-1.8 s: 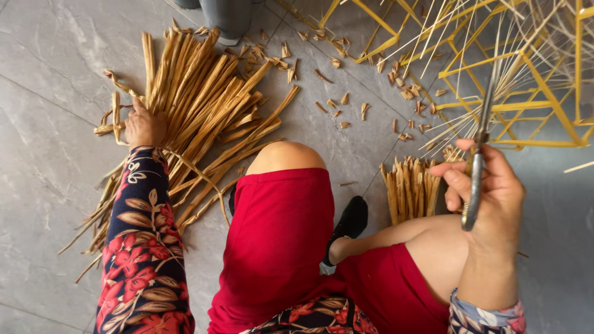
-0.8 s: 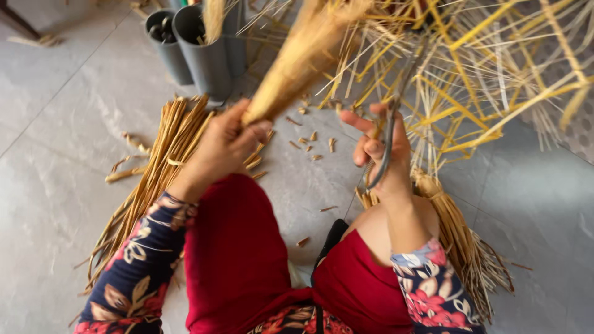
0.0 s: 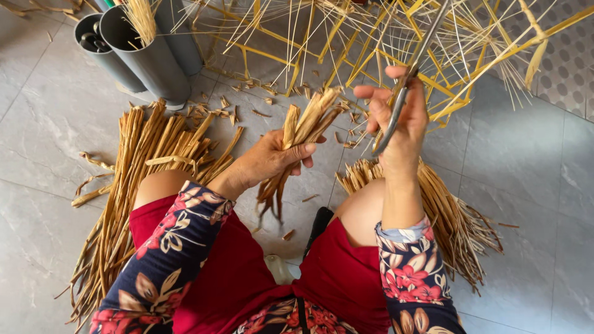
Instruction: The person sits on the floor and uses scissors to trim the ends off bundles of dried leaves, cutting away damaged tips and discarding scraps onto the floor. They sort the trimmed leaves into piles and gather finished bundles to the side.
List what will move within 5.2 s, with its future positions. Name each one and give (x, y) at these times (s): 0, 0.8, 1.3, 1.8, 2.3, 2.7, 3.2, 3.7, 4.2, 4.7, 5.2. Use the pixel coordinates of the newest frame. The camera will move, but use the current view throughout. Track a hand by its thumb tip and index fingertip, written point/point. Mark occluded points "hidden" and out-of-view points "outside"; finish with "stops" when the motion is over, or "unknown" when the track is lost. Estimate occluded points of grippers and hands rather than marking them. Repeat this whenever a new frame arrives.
metal scissors: (407, 82) (339, 108) (323, 111) (296, 120) (311, 115) (319, 112) (339, 104) (299, 120) (291, 123) (304, 112) (330, 104)
bunch of dried leaves: (291, 144) (288, 140) (270, 129) (260, 122) (260, 122) (265, 123) (281, 136) (262, 121) (262, 122) (262, 123) (271, 120)
left hand: (314, 147)/(323, 142) (305, 141)/(308, 137) (283, 122)/(288, 116) (271, 111)/(273, 101) (269, 110)/(274, 104) (279, 117)/(279, 108) (299, 134)/(301, 130) (274, 113)/(277, 107) (273, 112)/(276, 108) (275, 117)/(281, 112) (290, 116)/(294, 110)
right hand: (374, 100)/(391, 75) (313, 127)/(330, 97) (299, 136)/(312, 101) (278, 148)/(295, 113) (287, 137)/(303, 107) (292, 133)/(309, 105) (311, 122)/(321, 100) (280, 147)/(301, 113) (272, 144)/(289, 120) (283, 134)/(295, 111) (297, 124)/(313, 103)

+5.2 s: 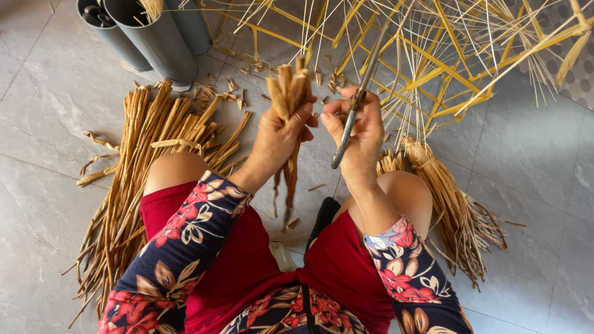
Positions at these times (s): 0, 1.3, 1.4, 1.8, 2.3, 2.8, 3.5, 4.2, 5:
metal scissors: (358, 97) (321, 112) (317, 115) (315, 121) (316, 119) (329, 112) (365, 106) (366, 100) (325, 116)
bunch of dried leaves: (290, 111) (277, 110) (277, 109) (281, 111) (281, 113) (296, 114) (319, 128) (281, 118) (291, 111)
left hand: (311, 108)/(315, 101) (298, 104)/(294, 104) (299, 104)/(295, 104) (302, 107)/(300, 109) (301, 111)/(301, 112) (310, 110)/(316, 110) (332, 135)/(335, 123) (291, 100)/(294, 102) (311, 102)/(311, 101)
right hand: (320, 117)/(339, 95) (299, 139)/(324, 102) (295, 142)/(318, 106) (291, 141)/(311, 113) (296, 137)/(309, 120) (309, 129)/(322, 108) (333, 115)/(351, 100) (336, 123)/(342, 103) (303, 136)/(326, 109)

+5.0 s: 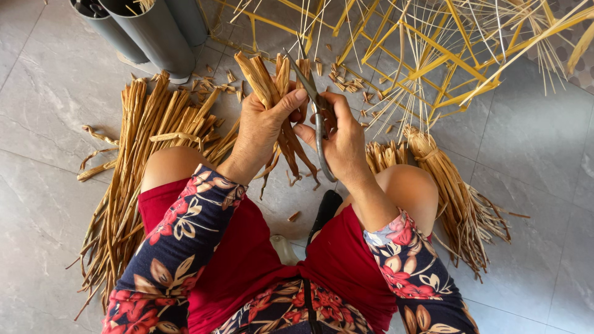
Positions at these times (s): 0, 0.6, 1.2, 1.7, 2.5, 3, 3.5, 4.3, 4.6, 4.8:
metal scissors: (317, 107) (351, 95) (360, 92) (362, 93) (316, 112) (327, 104) (342, 100) (365, 96) (360, 94) (345, 96)
bunch of dried leaves: (280, 102) (286, 102) (312, 113) (302, 115) (284, 101) (284, 106) (288, 108) (298, 118) (297, 121) (290, 107)
left hand: (301, 93)/(301, 91) (304, 94)/(311, 95) (327, 124)/(316, 94) (319, 111)/(321, 111) (299, 92)/(298, 95) (300, 104)/(304, 103) (305, 101)/(301, 99) (311, 110)/(317, 109) (312, 117)/(322, 112) (304, 100)/(308, 101)
right hand: (294, 128)/(319, 99) (319, 111)/(333, 95) (329, 113)/(342, 89) (334, 110)/(342, 89) (293, 131)/(309, 115) (299, 121)/(312, 108) (304, 118)/(321, 96) (329, 112)/(343, 91) (327, 114)/(339, 90) (313, 120)/(330, 87)

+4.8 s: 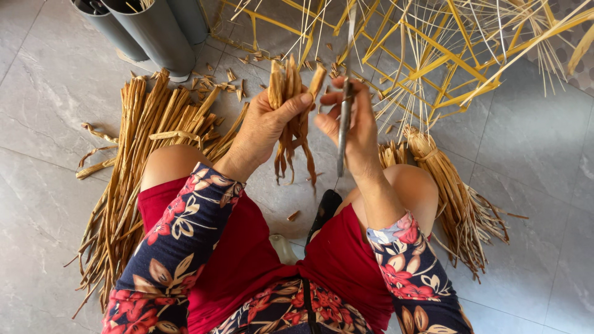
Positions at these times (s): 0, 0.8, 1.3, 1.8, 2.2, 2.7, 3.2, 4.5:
metal scissors: (347, 93) (314, 110) (319, 104) (315, 101) (341, 98) (495, 208) outside (484, 158)
bunch of dried leaves: (291, 104) (278, 99) (272, 95) (281, 103) (311, 105) (488, 185) outside hidden
left hand: (306, 97)/(310, 98) (294, 90)/(295, 89) (282, 86)/(288, 86) (296, 100)/(288, 69) (318, 141)/(310, 78) (312, 157)/(321, 139) (329, 165)/(340, 135) (122, 136)/(99, 129)
right hand: (315, 118)/(333, 84) (292, 131)/(305, 111) (298, 123)/(308, 114) (287, 129)/(309, 95) (309, 114)/(328, 88) unknown

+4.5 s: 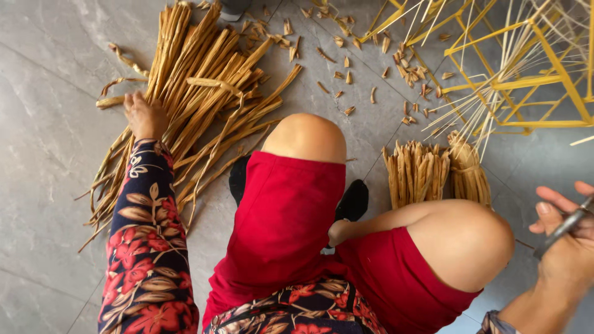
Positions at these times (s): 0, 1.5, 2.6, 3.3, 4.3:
metal scissors: (571, 221) (529, 196) (561, 134) (540, 148) (454, 140)
bunch of dried leaves with a long stalk: hidden (514, 169) (451, 140) (440, 145) (428, 119)
left hand: (158, 85)/(131, 70) (431, 205)/(438, 168) (463, 161)/(457, 137) (458, 160)/(466, 139) (446, 122)/(446, 117)
right hand: (539, 208)/(570, 193) (517, 176)/(532, 130) (498, 138)/(540, 117) (482, 149)/(510, 124) (420, 155)/(456, 125)

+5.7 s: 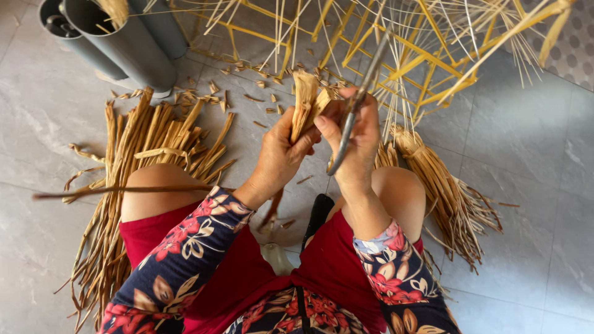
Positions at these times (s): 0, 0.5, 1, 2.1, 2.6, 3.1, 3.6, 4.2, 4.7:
metal scissors: (357, 102) (361, 104) (314, 116) (335, 105) (348, 106) (356, 107) (352, 110) (303, 126) (304, 128)
bunch of dried leaves with a long stalk: (304, 121) (293, 126) (266, 105) (274, 106) (285, 111) (302, 126) (285, 126) (269, 114) (270, 113)
left hand: (319, 129)/(317, 118) (313, 132)/(311, 123) (282, 102)/(285, 93) (289, 107)/(295, 100) (301, 111)/(308, 103) (320, 146)/(310, 111) (307, 127)/(305, 120) (283, 109)/(281, 102) (286, 111)/(286, 105)
right hand: (316, 118)/(340, 94) (326, 120)/(344, 97) (291, 145)/(310, 107) (299, 125)/(316, 108) (313, 120)/(330, 101) (315, 126)/(335, 103) (313, 127)/(333, 104) (280, 147)/(300, 121) (283, 145)/(297, 130)

